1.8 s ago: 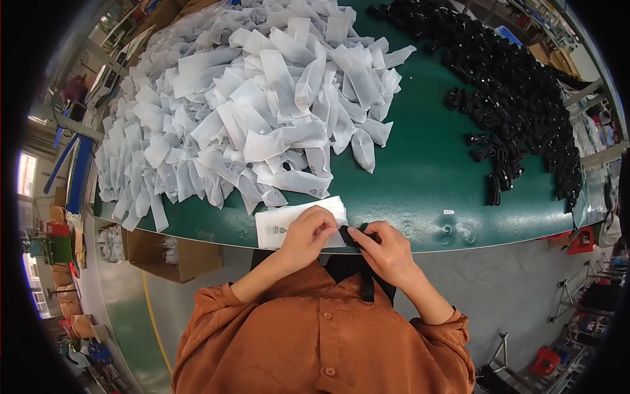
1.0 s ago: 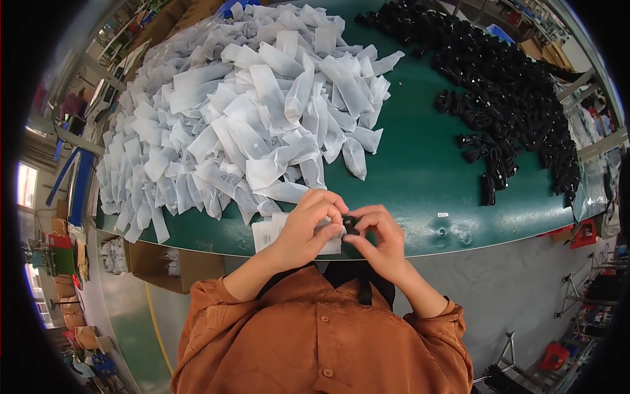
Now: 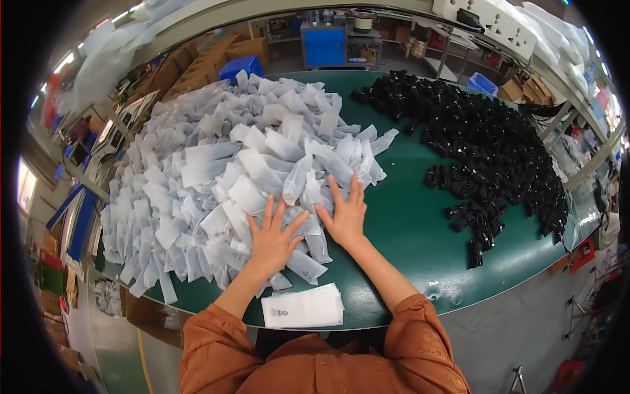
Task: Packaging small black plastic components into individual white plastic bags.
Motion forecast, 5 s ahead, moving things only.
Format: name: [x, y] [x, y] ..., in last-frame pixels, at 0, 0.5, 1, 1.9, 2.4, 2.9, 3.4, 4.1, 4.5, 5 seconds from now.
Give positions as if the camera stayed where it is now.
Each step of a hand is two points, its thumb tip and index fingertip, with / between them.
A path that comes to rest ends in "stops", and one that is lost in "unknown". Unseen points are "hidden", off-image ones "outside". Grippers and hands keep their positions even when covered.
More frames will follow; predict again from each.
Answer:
pile of filled white bags: [236, 182] [249, 174] [253, 171] [245, 198] stops
black coiled cable: hidden hidden hidden [404, 266] [370, 292] [356, 311] [350, 301] hidden hidden hidden
white plastic bag: hidden hidden hidden hidden hidden [293, 301] [326, 302] [257, 205] [256, 216] [256, 216]
black coiled cable: hidden hidden hidden hidden hidden hidden hidden [411, 246] [367, 288] [350, 316]
left hand: [299, 239]/[306, 215] [298, 217]/[302, 191] [298, 223]/[299, 194] [331, 315]/[332, 306] [331, 305]/[329, 304] [332, 310]/[331, 310] [327, 301]/[324, 300] [261, 221]/[252, 206] [332, 312]/[330, 308] [326, 309]/[325, 306]
right hand: [318, 208]/[332, 178] [312, 190]/[325, 161] [443, 161]/[459, 157] [394, 269]/[408, 257] [371, 298]/[376, 285] [355, 317]/[355, 303] [348, 308]/[360, 296] [413, 252]/[419, 241] [370, 295]/[376, 285] [356, 320]/[354, 312]

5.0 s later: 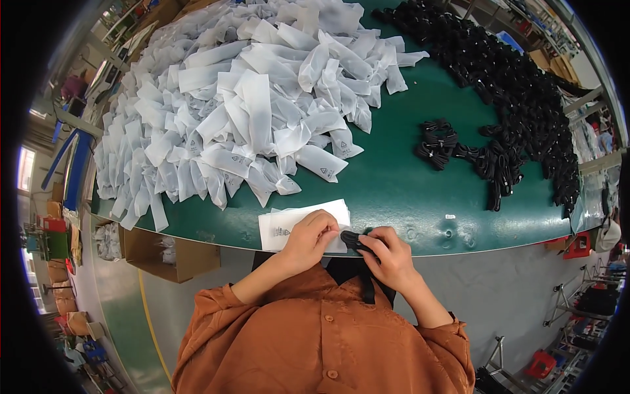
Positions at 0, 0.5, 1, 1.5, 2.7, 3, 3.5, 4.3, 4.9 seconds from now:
white plastic bag: [333, 239] [297, 220] [337, 239] [291, 121] stops
black coiled cable: hidden hidden hidden [445, 151] [362, 243] hidden hidden hidden hidden
white plastic bag: hidden hidden hidden hidden [343, 239] [300, 141] [322, 114] stops
black coiled cable: hidden hidden hidden hidden [423, 159] [424, 162] [398, 196] [365, 244] hidden
white plastic bag: hidden hidden hidden hidden hidden hidden hidden [347, 239] [356, 196]
left hand: [332, 232]/[331, 229] [341, 243]/[341, 240] [338, 232]/[336, 229] [303, 184]/[304, 170] [342, 236]/[341, 233] [280, 133]/[280, 123] [339, 239]/[337, 233] [341, 241]/[341, 238] [337, 176]/[337, 177]
right hand: [365, 248]/[364, 238] [362, 243]/[370, 240] [352, 256]/[358, 247] [429, 168]/[436, 157] [358, 250]/[359, 236] [416, 170]/[423, 152] [396, 207]/[407, 190] [359, 253]/[362, 235] [351, 213]/[354, 190]

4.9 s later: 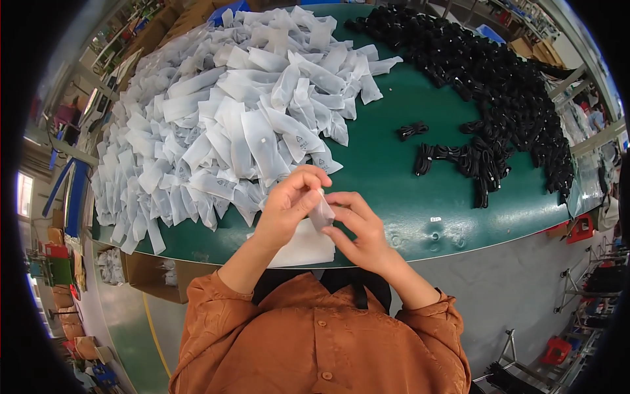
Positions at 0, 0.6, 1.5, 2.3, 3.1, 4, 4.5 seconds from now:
white plastic bag: [320, 210] [274, 155] stops
black coiled cable: [422, 160] [397, 179] [345, 248] [338, 228] hidden hidden hidden
white plastic bag: hidden hidden [322, 245] [321, 233] [271, 142] stops
black coiled cable: [412, 130] [412, 130] [412, 130] [412, 130] [355, 221] [350, 261] [344, 254]
white plastic bag: hidden hidden hidden hidden hidden [284, 230] [321, 250]
left hand: [312, 191]/[312, 191] [323, 251]/[322, 243] [318, 245]/[316, 243] [311, 224]/[307, 221] [323, 245]/[320, 242] [324, 253]/[325, 250] [321, 245]/[317, 243]
right hand: [330, 225]/[329, 203] [399, 189]/[405, 176] [354, 256]/[352, 237] [350, 231]/[347, 211] [366, 229]/[368, 214] [358, 248]/[350, 260] [349, 262]/[346, 251]

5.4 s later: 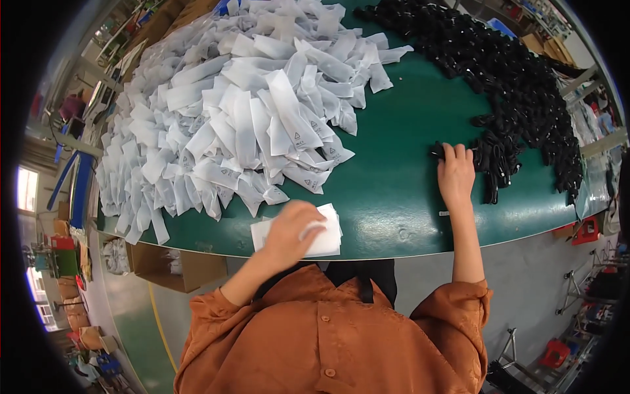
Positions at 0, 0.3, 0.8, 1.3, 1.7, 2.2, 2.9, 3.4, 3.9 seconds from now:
black coiled cable: [445, 152] [394, 203] [364, 233] [363, 230] [350, 247] [341, 252] [331, 222] hidden hidden
white plastic bag: hidden hidden hidden [328, 233] [286, 225] [326, 246] [318, 236] [227, 140] hidden
left hand: [319, 227]/[320, 214] [332, 243]/[331, 239] [327, 238]/[326, 236] [326, 238]/[325, 235] [328, 239]/[326, 237] [329, 241]/[326, 239] [322, 215]/[322, 222] [210, 124]/[216, 125] [214, 130]/[209, 117]
right hand: [443, 161]/[445, 144] [388, 207]/[396, 194] [361, 239]/[374, 229] [363, 237]/[372, 230] [351, 254]/[354, 246] [342, 259]/[350, 253] [333, 246]/[339, 229] [473, 151]/[490, 144] [430, 178]/[438, 155]

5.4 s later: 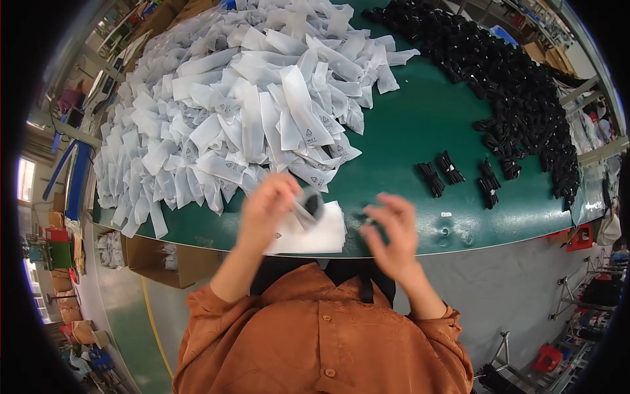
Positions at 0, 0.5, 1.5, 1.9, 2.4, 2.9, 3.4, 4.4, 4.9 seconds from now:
white plastic bag: [306, 208] [227, 158] [227, 158] hidden hidden hidden hidden hidden hidden
black coiled cable: [430, 179] [400, 205] [356, 245] hidden hidden hidden hidden hidden hidden
white plastic bag: hidden hidden [335, 244] [274, 179] [234, 135] stops
black coiled cable: [450, 167] [450, 167] [450, 167] [450, 167] [394, 206] [360, 242] [360, 246] hidden hidden
white plastic bag: hidden hidden hidden hidden hidden [332, 240] [340, 239] [247, 107] [247, 107]
black coiled cable: [488, 193] [488, 193] [488, 193] [488, 193] [488, 193] [488, 193] [488, 193] [379, 224] [367, 235]
left hand: [285, 192]/[286, 192] [306, 215]/[305, 207] [334, 242]/[333, 240] [243, 157]/[245, 151] [338, 242]/[338, 232] [331, 235]/[331, 234] [337, 241]/[336, 238] [338, 240]/[335, 235] [332, 234]/[331, 233]
right hand: [370, 227]/[376, 207] [402, 212]/[408, 204] [352, 258]/[357, 245] [406, 195]/[413, 182] [410, 209]/[406, 201] [372, 239]/[362, 239] [352, 253]/[356, 237] [380, 233]/[388, 217] [369, 244]/[374, 227]

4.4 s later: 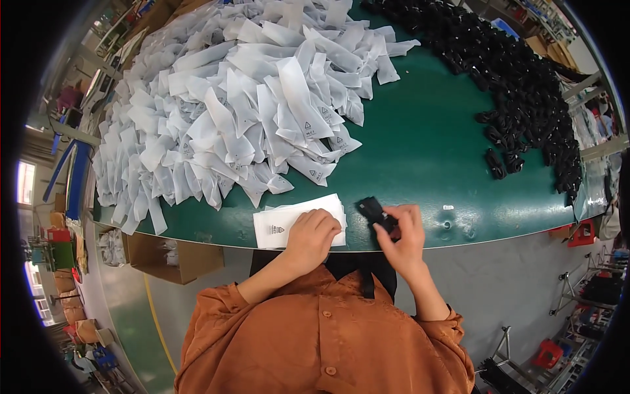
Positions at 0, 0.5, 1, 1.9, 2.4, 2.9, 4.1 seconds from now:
black coiled cable: [378, 217] [366, 228] [362, 236] hidden hidden hidden hidden
white plastic bag: hidden [333, 225] [294, 210] [239, 123] stops
black coiled cable: [495, 164] [495, 164] [495, 164] [445, 170] [359, 228] [365, 233] hidden
white plastic bag: hidden hidden hidden hidden [331, 231] [290, 206] hidden
left hand: [337, 233]/[334, 228] [331, 227]/[330, 226] [338, 237]/[339, 234] [335, 233]/[334, 222] [331, 228]/[329, 225] [339, 230]/[337, 227] [295, 249]/[283, 216]
right hand: [380, 226]/[388, 209] [369, 237]/[373, 220] [357, 245]/[364, 231] [450, 178]/[454, 168] [373, 228]/[366, 218] [362, 240]/[360, 221] [499, 113]/[510, 110]

